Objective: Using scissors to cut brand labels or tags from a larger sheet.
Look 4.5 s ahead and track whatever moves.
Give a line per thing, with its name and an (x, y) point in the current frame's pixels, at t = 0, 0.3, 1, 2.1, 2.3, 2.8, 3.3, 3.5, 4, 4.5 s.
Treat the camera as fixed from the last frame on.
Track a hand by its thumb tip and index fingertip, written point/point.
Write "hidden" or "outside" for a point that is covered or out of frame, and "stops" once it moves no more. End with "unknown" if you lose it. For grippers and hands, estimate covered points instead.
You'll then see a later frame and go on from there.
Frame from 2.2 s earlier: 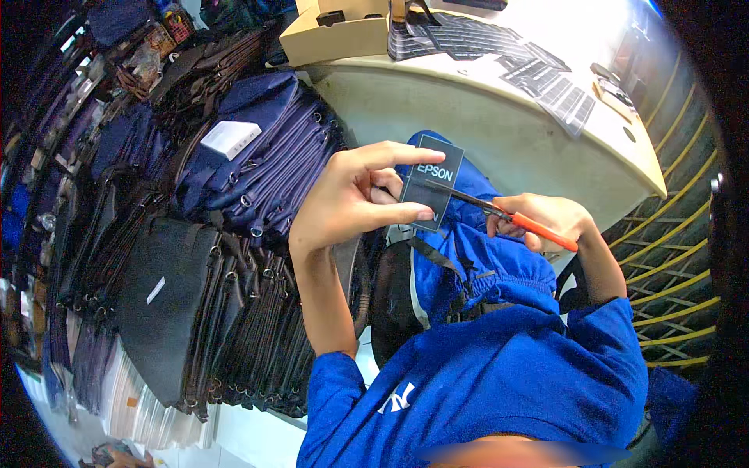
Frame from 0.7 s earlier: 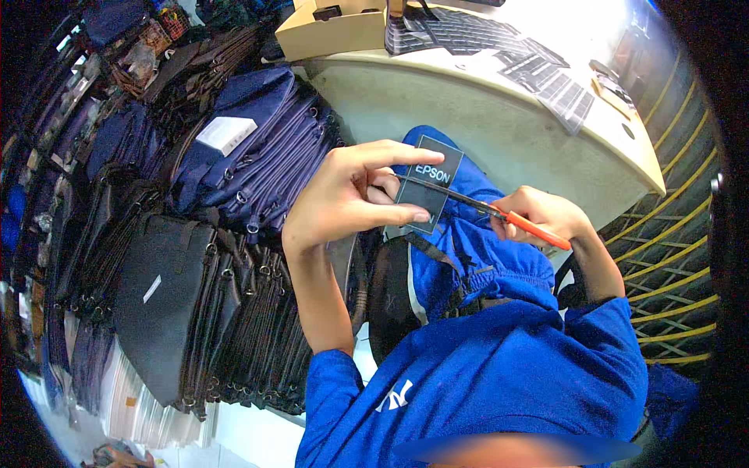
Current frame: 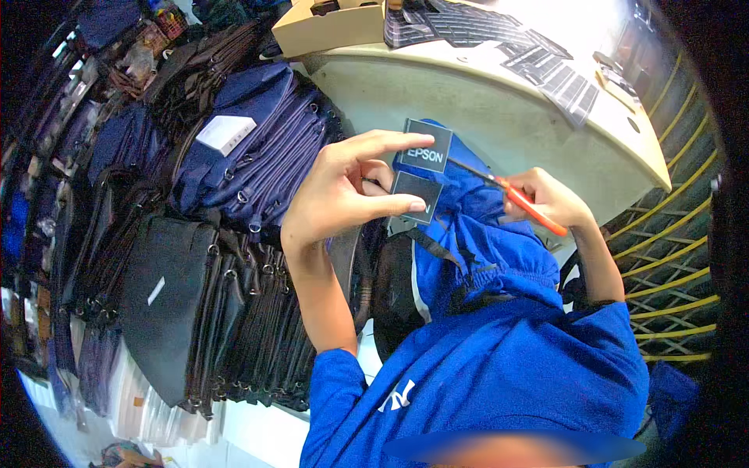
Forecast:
orange-handled scissors: (503, 185) (510, 143) (579, 96) (591, 85) (589, 84) (588, 85) (584, 96) (581, 87) (584, 82) (592, 82)
small black EPSON labels: (420, 171) (440, 167) (523, 174) (531, 86) (527, 82) (592, 46) (632, 90) (626, 78) hidden hidden
left hand: (415, 214)/(427, 145) (438, 192)/(443, 150) (525, 177)/(528, 164) (536, 94)/(538, 83) (532, 89)/(532, 80) (592, 52)/(591, 46) (633, 93)/(632, 81) (616, 65)/(617, 52) (541, 59)/(536, 55) (558, 121)/(553, 97)
right hand: (502, 211)/(520, 213) (505, 159)/(508, 174) (582, 110)/(592, 108) (591, 90)/(603, 96) (591, 91)/(601, 94) (589, 92)/(599, 94) (582, 95)/(586, 92) (582, 91)/(590, 92) (586, 90)/(596, 92) (591, 88)/(604, 97)

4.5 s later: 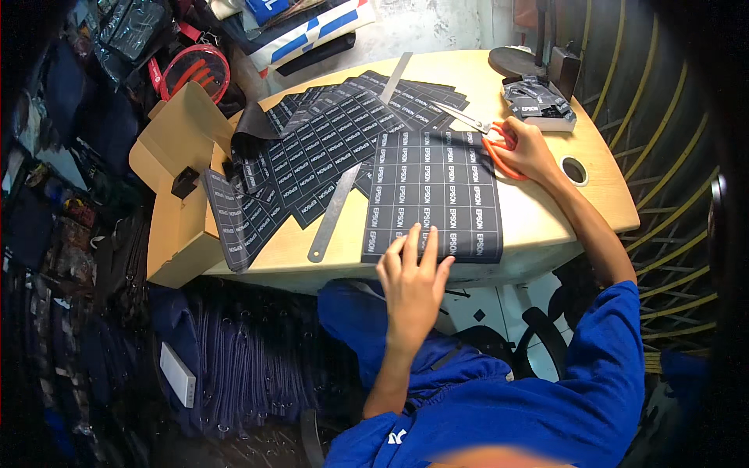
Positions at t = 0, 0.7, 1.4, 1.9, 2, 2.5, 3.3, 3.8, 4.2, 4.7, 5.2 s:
orange-handled scissors: (487, 131) (496, 116) (515, 104) (520, 116) (520, 137) (516, 283) (484, 349) (478, 341) (472, 332) stops
black EPSON label sheet: (432, 194) (465, 196) (471, 193) (472, 197) (469, 200) (471, 211) (474, 222) (476, 226) stops
left hand: (449, 261)/(434, 231) (432, 213)/(426, 186) (437, 266)/(423, 258) (416, 252)/(432, 261) (419, 259)/(432, 271) (416, 259)/(428, 264) (437, 278)/(435, 289) (444, 283)/(442, 290) (450, 289)/(450, 284) stops
right hand: (489, 144)/(509, 141) (498, 131)/(519, 127) (515, 120)/(528, 108) (520, 133)/(529, 114) (519, 158)/(531, 135) (504, 306)/(520, 286) (477, 370)/(483, 357) (470, 356)/(472, 351) (467, 347)/(466, 343) stops

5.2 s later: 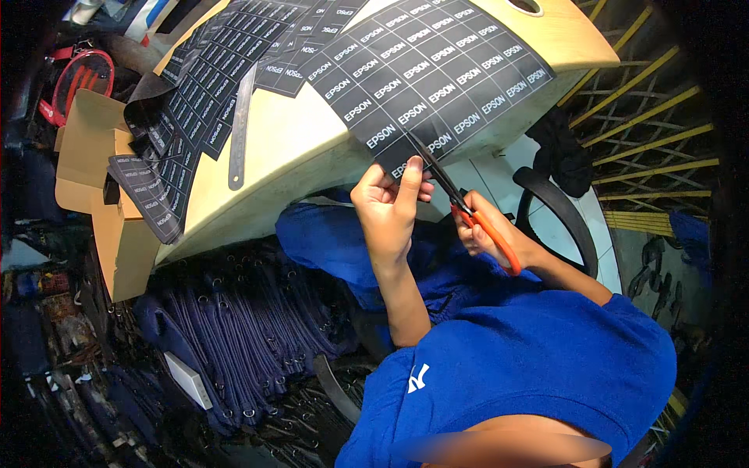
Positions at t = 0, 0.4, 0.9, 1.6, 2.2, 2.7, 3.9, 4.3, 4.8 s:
orange-handled scissors: (462, 207) (462, 207) (462, 207) (460, 207) (460, 210) (459, 211) (457, 202) (454, 196) (452, 195)
left hand: (417, 162)/(417, 164) (417, 161)/(417, 161) (418, 160)/(419, 161) (416, 161)/(417, 165) (417, 161)/(418, 167) (415, 160)/(417, 167) (400, 146)/(404, 147) stops
right hand: (465, 227)/(461, 223) (465, 227)/(461, 224) (466, 227)/(460, 224) (460, 227)/(464, 228) (457, 230)/(466, 230) (454, 231)/(466, 230) (465, 226)/(461, 229) (464, 216)/(458, 221) (447, 209)/(456, 216)

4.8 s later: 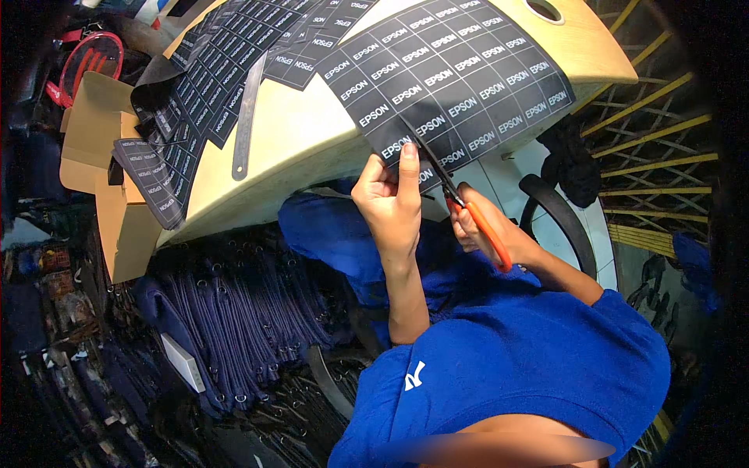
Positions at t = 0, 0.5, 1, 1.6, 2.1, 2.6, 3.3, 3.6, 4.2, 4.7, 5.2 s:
orange-handled scissors: (456, 199) (455, 200) (454, 200) (454, 203) (453, 195) (450, 192) (449, 193) (450, 192) (445, 192) stops
left hand: (408, 145)/(412, 150) (408, 146)/(412, 153) (411, 149)/(414, 145) (391, 137)/(399, 156) (405, 140)/(412, 151) (403, 140)/(412, 155) (403, 141)/(410, 151) (402, 138)/(410, 150) (388, 133)/(395, 138) (392, 134)/(396, 170) (394, 136)/(398, 172)
right hand: (451, 213)/(459, 221) (449, 212)/(459, 224) (448, 213)/(459, 226) (451, 225)/(459, 229) (455, 217)/(449, 216) (441, 205)/(448, 213) (440, 206)/(452, 218) (440, 206)/(452, 217) (446, 215)/(446, 215) (452, 218)/(441, 207) (440, 206)/(448, 211)

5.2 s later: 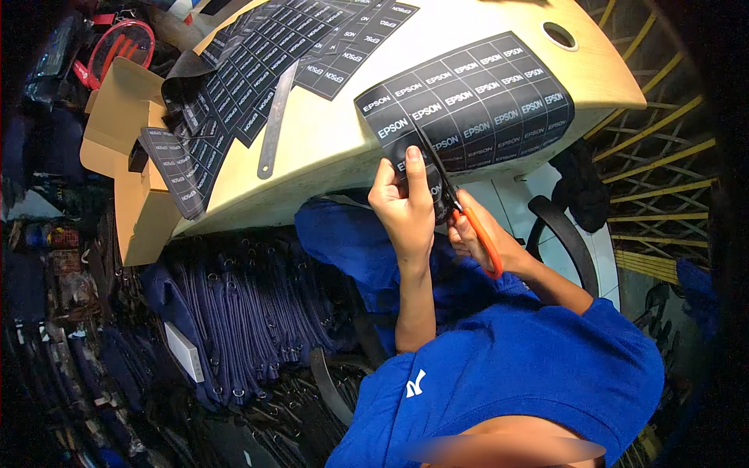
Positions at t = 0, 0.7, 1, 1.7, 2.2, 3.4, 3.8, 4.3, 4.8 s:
orange-handled scissors: (455, 202) (454, 201) (449, 201) (447, 210) (450, 213) (449, 218) (450, 220) (448, 213) (448, 213)
black EPSON label sheet: (468, 113) (469, 116) (468, 122) (457, 123) (457, 126) (451, 129) stops
left hand: (412, 149)/(414, 183) (413, 153)/(420, 163) (399, 141)/(406, 166) (380, 142)/(381, 186) (380, 151)/(383, 197) (375, 156)/(382, 189) (375, 157)/(385, 180) (395, 169)/(398, 162) (393, 168)/(398, 179)
right hand: (451, 218)/(458, 224) (449, 215)/(457, 226) (449, 219)/(459, 231) (458, 241)/(452, 235) (457, 240)/(455, 237) (450, 244)/(457, 237) (452, 253)/(455, 240) (461, 249)/(449, 237) (459, 244)/(447, 236)

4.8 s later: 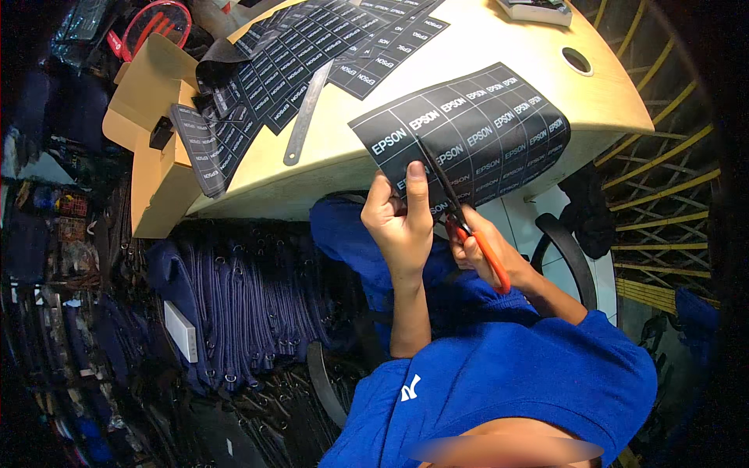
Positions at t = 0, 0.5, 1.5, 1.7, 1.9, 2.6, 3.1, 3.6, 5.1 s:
orange-handled scissors: (460, 215) (458, 218) (458, 222) (458, 222) (456, 222) (456, 221) (456, 225) (455, 218) (451, 233)
black EPSON label sheet: (470, 138) (467, 138) (472, 144) (473, 144) (471, 145) (473, 143) (472, 145) (481, 151) (475, 159)
left hand: (415, 165)/(418, 176) (413, 169)/(416, 169) (406, 166)/(411, 178) (406, 166)/(411, 178) (404, 164)/(409, 187) (406, 165)/(409, 186) (397, 157)/(399, 184) (412, 168)/(412, 180) (420, 211)/(395, 124)
right hand: (469, 242)/(457, 239) (465, 242)/(461, 243) (468, 253)/(456, 242) (466, 252)/(445, 230) (464, 247)/(450, 236) (461, 248)/(451, 237) (465, 257)/(456, 246) (472, 249)/(452, 241) (454, 260)/(456, 248)

